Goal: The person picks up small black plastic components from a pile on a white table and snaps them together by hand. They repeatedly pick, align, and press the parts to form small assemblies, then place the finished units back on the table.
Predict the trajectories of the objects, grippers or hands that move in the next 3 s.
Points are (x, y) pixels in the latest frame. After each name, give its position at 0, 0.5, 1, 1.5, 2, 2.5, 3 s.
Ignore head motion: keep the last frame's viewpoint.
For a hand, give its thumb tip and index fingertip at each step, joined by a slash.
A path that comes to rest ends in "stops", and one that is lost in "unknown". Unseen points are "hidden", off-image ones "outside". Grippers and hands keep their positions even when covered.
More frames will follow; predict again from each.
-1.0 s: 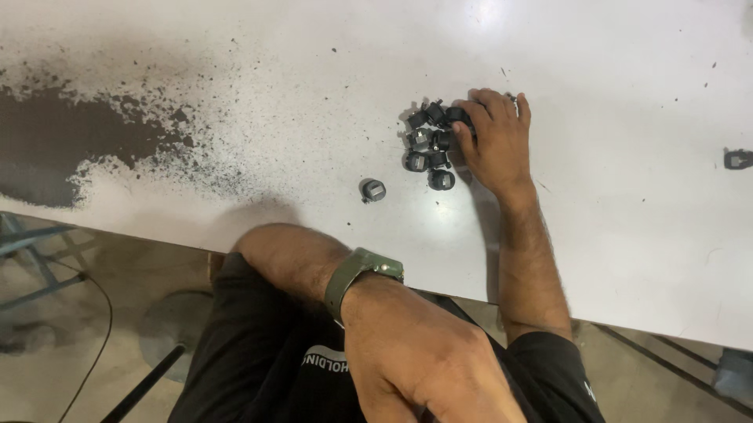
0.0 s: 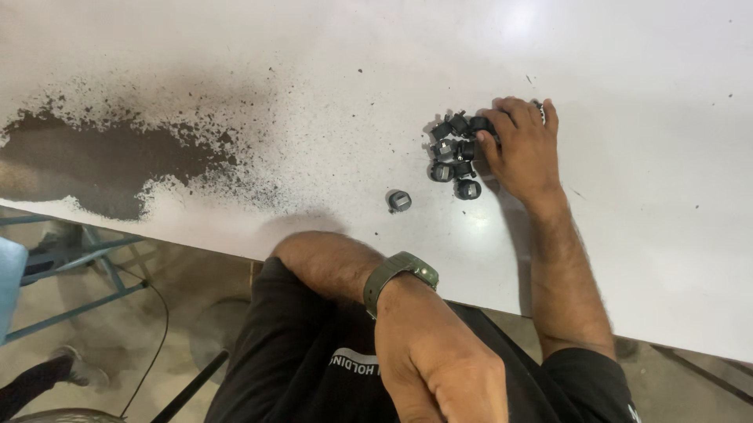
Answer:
bunch of small black plastic components: (459, 153) (459, 153) (451, 132) (445, 152) (448, 145) (454, 140) (452, 140)
left hand: outside (470, 214)/(463, 192) (434, 162)/(445, 93) (436, 172)/(449, 106) (445, 169)/(457, 103) (452, 160)/(461, 99) (448, 157)/(457, 98)
right hand: (481, 135)/(484, 116) (469, 115)/(473, 94) (464, 98)/(481, 75) (443, 126)/(458, 103) (452, 121)/(463, 95) (461, 119)/(468, 94) (454, 115)/(464, 93)

